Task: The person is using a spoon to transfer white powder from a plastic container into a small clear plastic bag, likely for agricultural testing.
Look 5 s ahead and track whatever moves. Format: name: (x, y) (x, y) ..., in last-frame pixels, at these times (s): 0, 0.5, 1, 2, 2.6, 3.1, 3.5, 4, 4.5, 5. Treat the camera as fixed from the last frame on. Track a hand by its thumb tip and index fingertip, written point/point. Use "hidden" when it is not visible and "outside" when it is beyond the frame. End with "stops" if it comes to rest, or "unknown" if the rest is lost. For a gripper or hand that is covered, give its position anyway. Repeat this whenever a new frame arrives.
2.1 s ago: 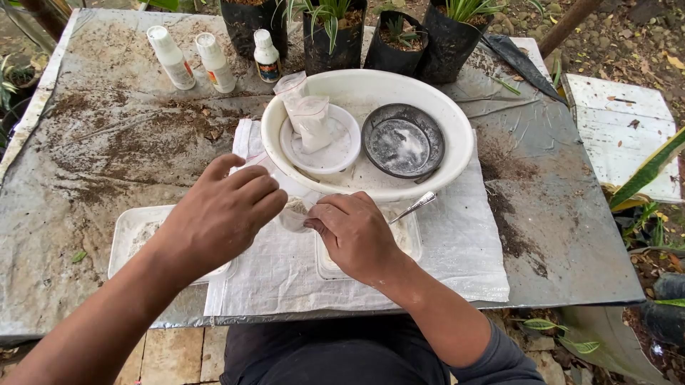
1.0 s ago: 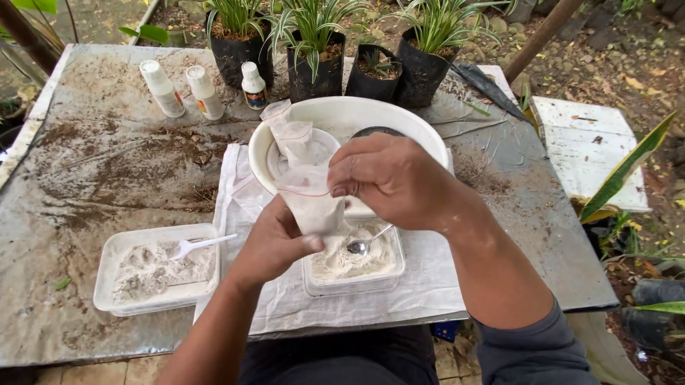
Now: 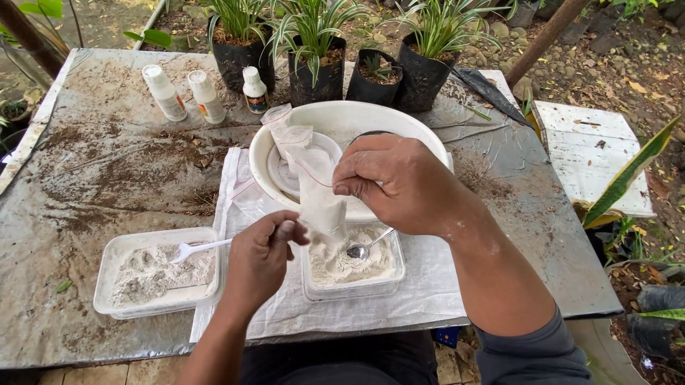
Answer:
small clear zip bag of powder: (320, 199) (298, 203) (280, 213) (294, 229) (297, 227) (293, 231) stops
metal spoon: (374, 242) (374, 242) (374, 242) (374, 242) (377, 230) (371, 218) (376, 216) (368, 220) (370, 216) (352, 203)
left hand: (291, 221)/(299, 220) (313, 240)/(296, 212) (302, 234)/(261, 195) (313, 242)/(290, 204) (318, 233)/(300, 210) (311, 234)/(298, 219) (317, 240)/(303, 220) stops
right hand: (332, 179)/(333, 186) (304, 186)/(308, 192) (276, 221)/(283, 221) (305, 244)/(307, 239) (403, 224)/(415, 216) (379, 237)/(374, 232) (406, 235)/(400, 231) (389, 236)/(387, 230) (400, 228)/(397, 222) (398, 214)/(392, 208)

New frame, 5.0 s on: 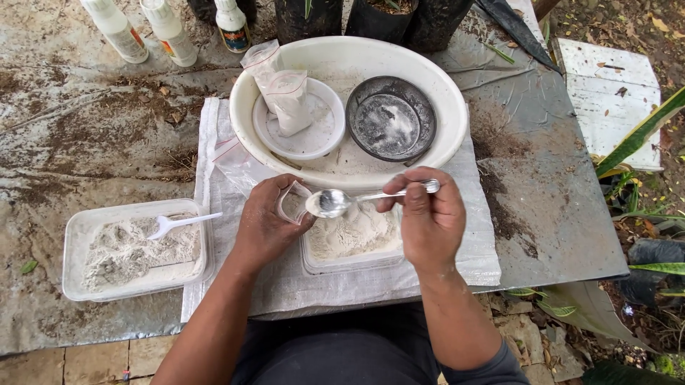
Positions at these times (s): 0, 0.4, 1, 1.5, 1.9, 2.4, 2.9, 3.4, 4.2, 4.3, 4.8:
metal spoon: (375, 196) (324, 209) (352, 213) (395, 214) (404, 215) (408, 203) (411, 232) (398, 252) (369, 223) (354, 226) (345, 234)
right hand: (416, 186)/(407, 179) (342, 224)/(330, 221) (373, 210)/(367, 207) (424, 209)/(416, 206) (430, 208)/(424, 202) (431, 199)/(430, 192) (406, 240)/(414, 237) (387, 276)/(397, 261) (356, 248)/(355, 242) (339, 257)/(338, 250) (348, 254)/(348, 246)

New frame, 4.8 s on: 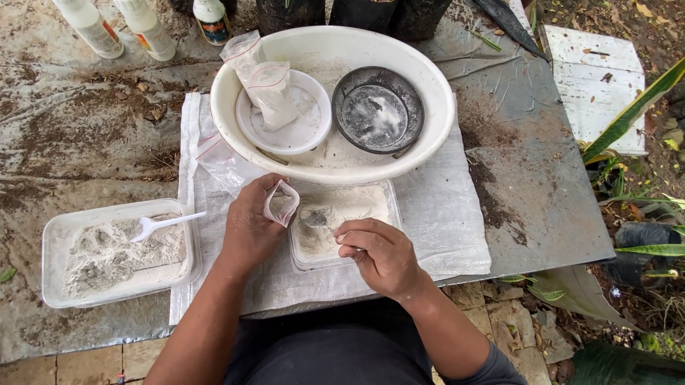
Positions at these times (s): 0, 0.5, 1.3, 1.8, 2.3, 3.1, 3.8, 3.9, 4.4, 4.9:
metal spoon: (333, 230) (380, 224) (399, 208) (408, 210) (378, 199) (294, 210) (378, 211) (376, 210) (386, 209) (350, 198)
left hand: (296, 204)/(282, 178) (294, 205)/(282, 182) (300, 206)/(282, 184) (300, 226)/(285, 178) (300, 222)/(285, 179) (299, 219)/(283, 183) (297, 231)/(283, 176) stops
right hand: (336, 250)/(336, 242) (400, 229)/(391, 220) (424, 206)/(419, 199) (441, 201)/(440, 189) (417, 189)/(414, 173) (307, 227)/(293, 229) (405, 215)/(398, 210) (400, 212)/(392, 208) (414, 208)/(411, 199) (383, 195)/(384, 179)

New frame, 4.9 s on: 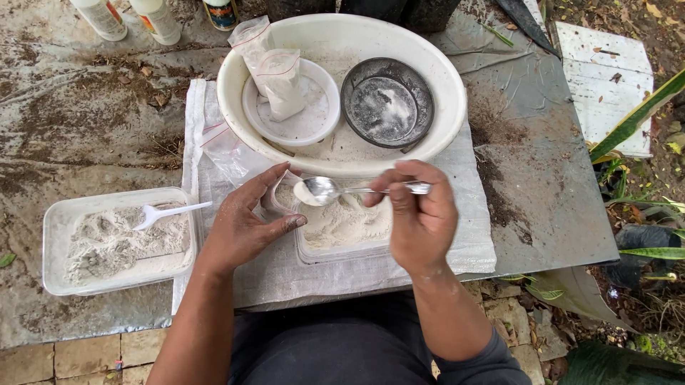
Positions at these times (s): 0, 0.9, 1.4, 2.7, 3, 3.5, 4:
metal spoon: (361, 190) (384, 204) (392, 201) (310, 199) (302, 199) (395, 210) (397, 210)
left hand: (305, 220)/(287, 164) (301, 220)/(288, 171) (300, 223)/(284, 166) (301, 217)/(282, 167) (303, 217)/(284, 172) (305, 207)/(290, 175) (304, 206)/(290, 180)
right hand: (395, 187)/(397, 172) (409, 207)/(403, 204) (419, 201)/(412, 194) (330, 207)/(322, 202) (328, 212)/(314, 208) (423, 214)/(419, 210) (423, 212)/(418, 206)

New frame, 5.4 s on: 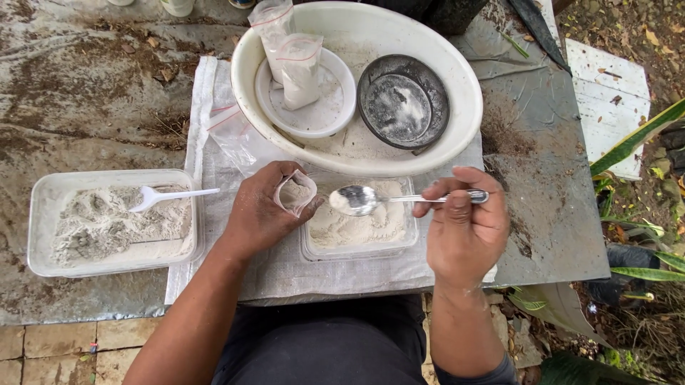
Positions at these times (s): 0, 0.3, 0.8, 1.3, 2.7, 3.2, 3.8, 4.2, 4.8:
metal spoon: (407, 199) (340, 189) (320, 193) (324, 195) (323, 200) (374, 197) (406, 208) (403, 207) (401, 206)
right hand: (462, 196)/(460, 175) (361, 188)/(355, 179) (348, 207)/(335, 203) (346, 212)/(337, 204) (349, 204)/(339, 196) (413, 199)/(408, 189) (438, 202)/(433, 194) (427, 203)/(418, 198) (426, 205)/(422, 195)

